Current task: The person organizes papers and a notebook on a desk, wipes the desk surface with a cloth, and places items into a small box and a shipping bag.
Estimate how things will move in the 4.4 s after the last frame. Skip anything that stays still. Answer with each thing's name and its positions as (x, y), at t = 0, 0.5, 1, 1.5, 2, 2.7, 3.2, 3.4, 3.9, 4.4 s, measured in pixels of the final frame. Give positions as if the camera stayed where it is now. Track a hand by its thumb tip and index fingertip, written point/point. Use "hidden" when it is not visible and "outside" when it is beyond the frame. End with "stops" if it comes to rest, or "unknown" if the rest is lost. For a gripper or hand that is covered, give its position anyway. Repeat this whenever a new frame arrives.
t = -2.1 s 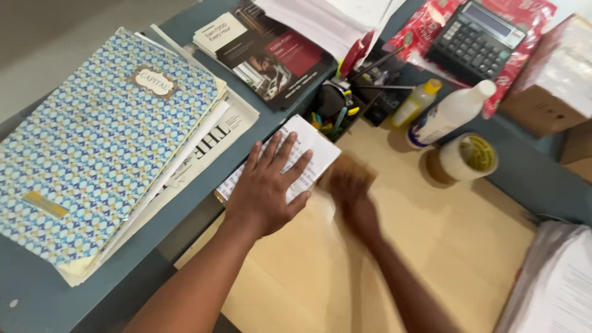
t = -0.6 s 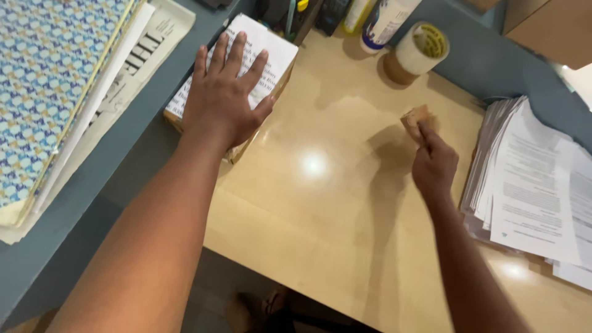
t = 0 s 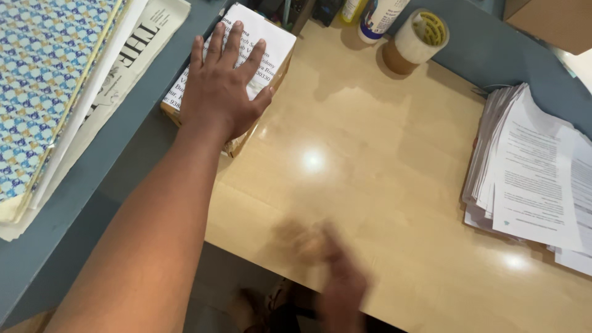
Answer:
brown cleaning cloth: (303, 244) (243, 276) (361, 172) (166, 164) (157, 152) (264, 128) (337, 111) (287, 155) (389, 129) (285, 173)
right hand: (327, 248)/(324, 224) (293, 246)/(285, 222) (343, 187)/(350, 164) (189, 205)/(175, 179) (193, 193)/(185, 169) (178, 228)/(171, 209) (329, 121)/(325, 109) (286, 186)/(280, 157) (407, 138)/(401, 138) (295, 188)/(287, 166)

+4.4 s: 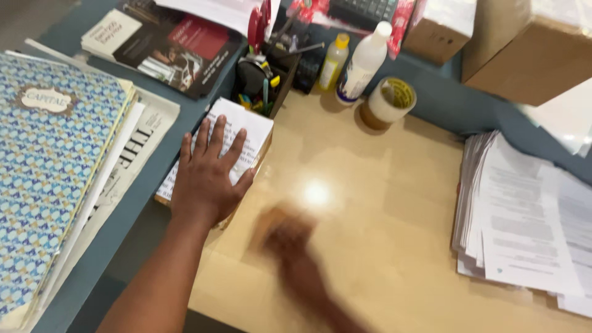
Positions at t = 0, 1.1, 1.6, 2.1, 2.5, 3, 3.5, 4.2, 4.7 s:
brown cleaning cloth: (280, 231) (317, 105) (300, 167) (346, 147) (272, 302) (400, 172) (281, 312) (342, 205) (375, 147)
left hand: (251, 170)/(243, 129) (251, 172)/(241, 132) (250, 173)/(243, 133) (253, 179)/(246, 137) (258, 175)/(249, 133) (260, 179)/(250, 136) (258, 170)/(248, 132) (258, 174)/(249, 133) (258, 177)/(250, 135)
right hand: (290, 245)/(281, 224) (313, 125)/(307, 111) (308, 174)/(296, 170) (343, 176)/(336, 151) (289, 293)/(275, 276) (390, 186)/(387, 175) (313, 307)/(308, 291) (319, 242)/(308, 227) (363, 165)/(362, 148)

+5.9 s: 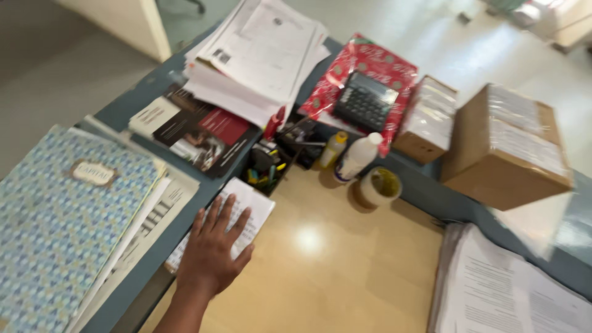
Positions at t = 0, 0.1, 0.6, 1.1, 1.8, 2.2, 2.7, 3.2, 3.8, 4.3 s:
brown cleaning cloth: hidden hidden (295, 214) (195, 167) stops
small flat box with white label: (221, 233) (221, 233) (221, 233) (221, 233) (299, 261) (394, 272) (312, 245) (229, 236) (261, 217) (261, 217)
left hand: (251, 247)/(248, 208) (252, 247)/(248, 208) (256, 248)/(249, 204) (257, 240)/(246, 203) (303, 256)/(286, 219) (394, 273)/(368, 230) (319, 238)/(299, 211) (242, 232)/(217, 201) (463, 167)/(433, 147) (513, 161)/(481, 154)
right hand: (294, 294)/(288, 269) (306, 284)/(301, 261) (312, 213)/(313, 200) (282, 224)/(290, 221) (309, 263)/(307, 255) (395, 274)/(396, 265) (319, 251)/(318, 248) (244, 254)/(247, 236) (556, 172)/(578, 179) (555, 178)/(551, 177)

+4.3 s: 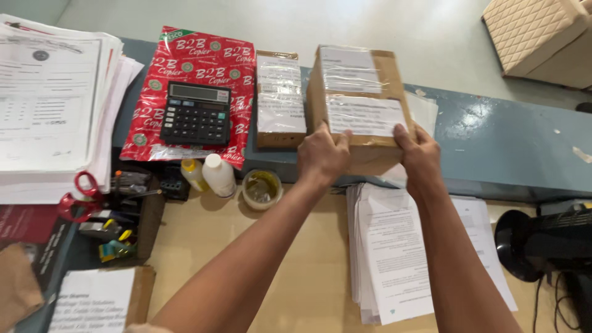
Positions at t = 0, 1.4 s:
large cardboard box with taped labels: (359, 106) (335, 225)
left hand: (350, 128)/(327, 126) (310, 252)/(287, 232)
right hand: (396, 126)/(399, 119) (366, 236)/(388, 219)

